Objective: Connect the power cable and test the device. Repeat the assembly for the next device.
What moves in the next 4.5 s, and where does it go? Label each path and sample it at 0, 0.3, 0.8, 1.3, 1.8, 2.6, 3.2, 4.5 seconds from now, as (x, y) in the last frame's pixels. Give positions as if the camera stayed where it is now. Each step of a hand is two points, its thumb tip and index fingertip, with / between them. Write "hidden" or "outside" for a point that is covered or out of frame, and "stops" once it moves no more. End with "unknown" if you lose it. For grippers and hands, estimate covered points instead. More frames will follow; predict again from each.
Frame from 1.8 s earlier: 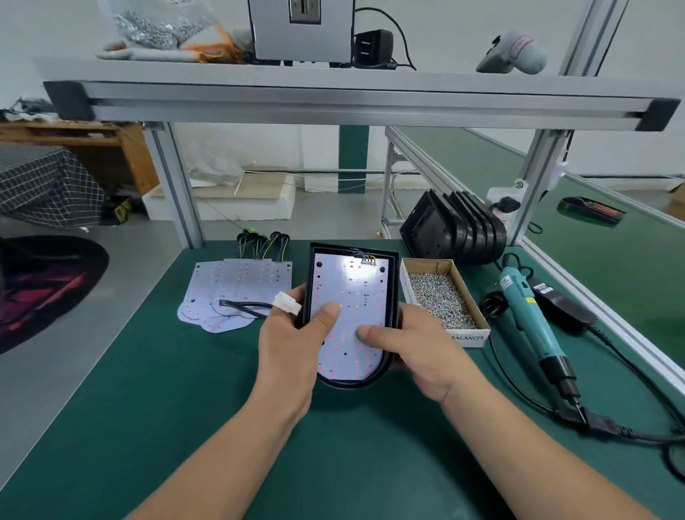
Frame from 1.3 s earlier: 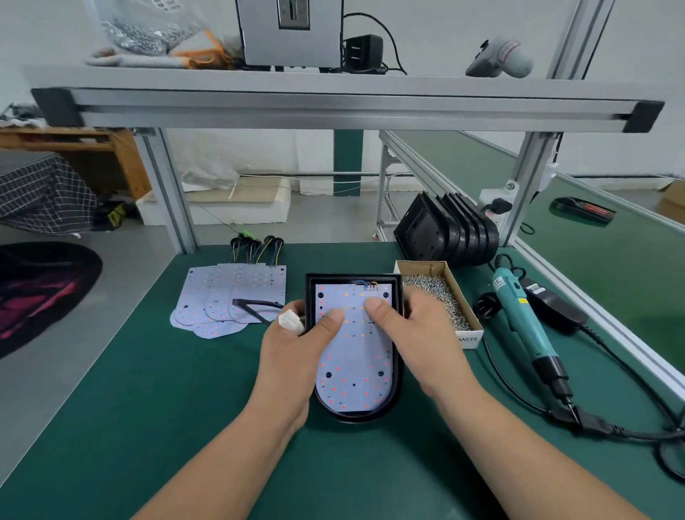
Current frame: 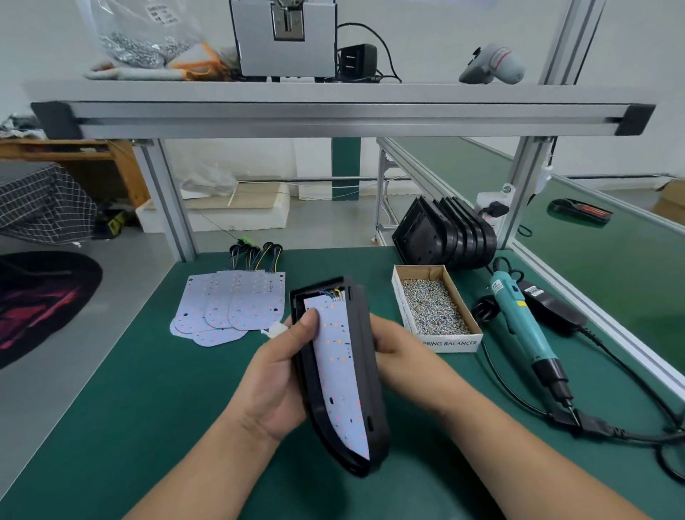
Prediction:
black lamp housing with white LED board: (340, 373) (316, 349) (313, 393) (295, 353) (299, 362) (308, 393) (309, 382) (326, 388)
black cable with white connector: (275, 331) (364, 319) (352, 332) (432, 278) (399, 299) (378, 314) (389, 303) (375, 316)
left hand: (322, 317)/(349, 316) (298, 299)/(323, 298) (331, 357)/(338, 334) (271, 301)/(296, 299) (285, 308)/(312, 292) (315, 322)/(326, 304) (295, 313)/(324, 302) (314, 366)/(328, 310)
right hand: (343, 355)/(318, 328) (355, 322)/(356, 323) (348, 351)/(318, 328) (415, 273)/(410, 294) (372, 307)/(388, 320) (363, 317)/(377, 326) (371, 306)/(378, 318) (353, 312)/(369, 327)

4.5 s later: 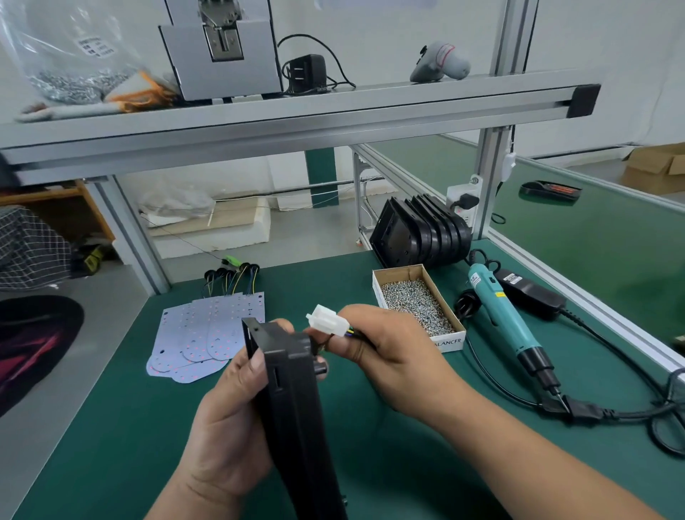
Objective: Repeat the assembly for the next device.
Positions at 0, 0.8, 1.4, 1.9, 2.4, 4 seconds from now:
black lamp housing with white LED board: (296, 423) (286, 425) (296, 425) (304, 425) stops
black cable with white connector: (349, 332) (360, 327) (358, 325) (342, 341) (364, 327) (352, 328)
left hand: (276, 405)/(295, 336) (269, 361)/(285, 338) unknown
right hand: (326, 332)/(345, 345) (338, 326)/(355, 343) (336, 325)/(353, 340) (321, 349)/(315, 344) (334, 348)/(323, 329) (329, 341)/(323, 338)

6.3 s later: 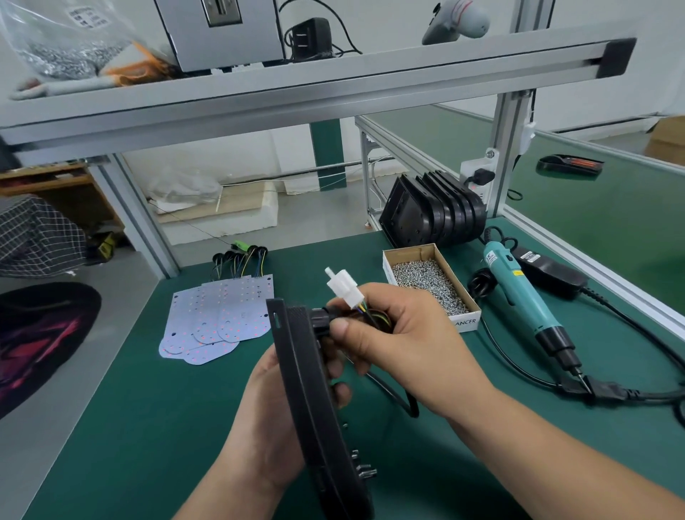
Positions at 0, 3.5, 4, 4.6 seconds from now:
black lamp housing with white LED board: (315, 410) (325, 410) (310, 403) (328, 403)
right hand: (339, 323)/(335, 323) (343, 322)/(343, 325) (344, 314)/(333, 317) (349, 328)/(348, 329)

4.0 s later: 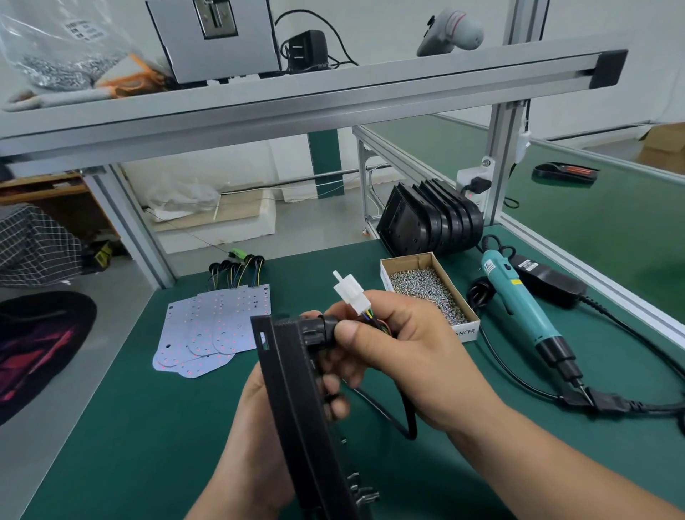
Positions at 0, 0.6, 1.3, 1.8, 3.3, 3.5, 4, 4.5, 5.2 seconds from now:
black lamp housing with white LED board: (306, 420) (326, 419) (336, 378) (334, 381) (301, 429) (301, 428) (305, 430) (325, 422) (348, 400)
black cable with white connector: (369, 316) (373, 324) (424, 329) (421, 335) (386, 331) (386, 330) (386, 331) (389, 326) (389, 314)
right hand: (341, 327)/(330, 330) (346, 342)/(345, 343) (378, 354)/(329, 308) (355, 365)/(330, 316) (336, 349)/(333, 333) (335, 345)/(334, 332) (334, 354)/(342, 342) (342, 337)/(338, 333) (356, 333)/(354, 330)

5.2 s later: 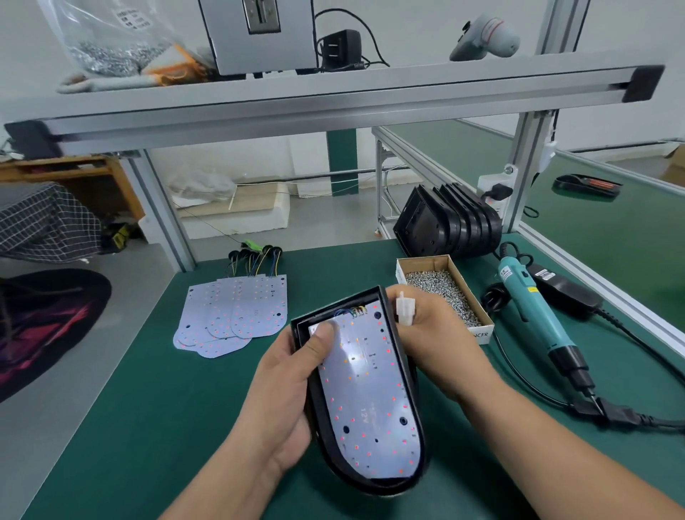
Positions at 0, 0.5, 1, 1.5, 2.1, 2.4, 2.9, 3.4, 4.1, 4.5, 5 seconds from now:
black lamp housing with white LED board: (361, 390) (340, 393) (354, 404) (365, 401) (356, 399) (367, 407) stops
black cable with white connector: (406, 311) outside stops
teal electric screwdriver: (542, 318) (542, 318) (542, 318) (538, 312) (548, 293) (544, 295) (543, 296) (541, 295) (547, 291) (510, 276) (509, 274)
small silver screw: hidden hidden hidden hidden hidden hidden hidden hidden hidden (346, 328) (367, 355)
left hand: (331, 323)/(337, 319) (315, 334)/(315, 331) (326, 351)/(314, 317) (334, 357)/(311, 307) (335, 329)/(317, 312) (428, 301)/(427, 307) (437, 311)/(445, 317) (444, 314)/(447, 310) (401, 259)/(406, 254) (342, 337)/(352, 332) (373, 372)/(370, 356)
right hand: (373, 327)/(372, 322) (375, 317)/(353, 295) (440, 282)/(434, 276) (512, 319)/(536, 318) (523, 261)/(517, 270) (526, 255)/(514, 268) (520, 259)/(514, 270) (517, 261)/(512, 270) (538, 248)/(521, 265) (505, 232)/(489, 244) (500, 237)/(490, 238)

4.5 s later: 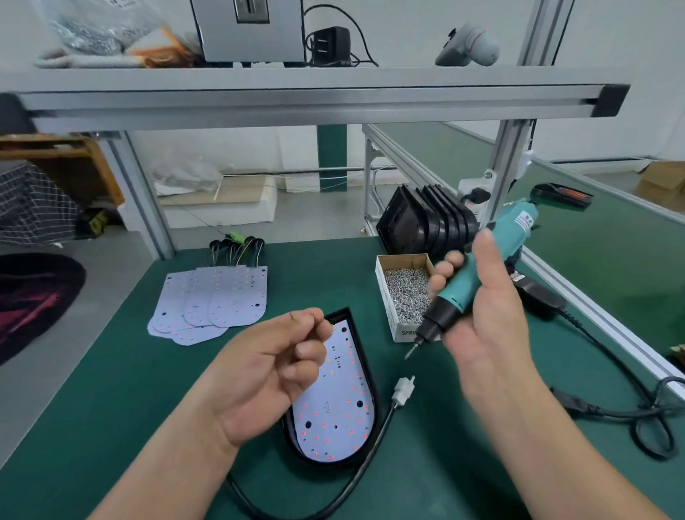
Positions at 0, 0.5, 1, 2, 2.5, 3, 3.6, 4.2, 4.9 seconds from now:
teal electric screwdriver: (475, 273) (470, 270) (464, 278) (457, 280) (446, 288) (405, 307) (384, 314) (374, 318) (362, 323)
small silver screw: (320, 318) (339, 344) (350, 348) (350, 350) (347, 345) (339, 405) (337, 427) (334, 429) (330, 431)
left hand: (316, 327)/(326, 322) (344, 360)/(342, 345) (349, 364)/(353, 351) (348, 365)/(350, 352) (330, 343)/(333, 329) (322, 358)/(294, 335) (333, 358)/(297, 337) stops
right hand: (475, 232)/(462, 243) (470, 236)/(460, 237) (451, 245)/(455, 246) (442, 246)/(446, 249) (454, 246)/(438, 257) (387, 275)/(394, 281) (360, 297)/(364, 296) (351, 304)/(358, 302) (334, 334)/(327, 322)

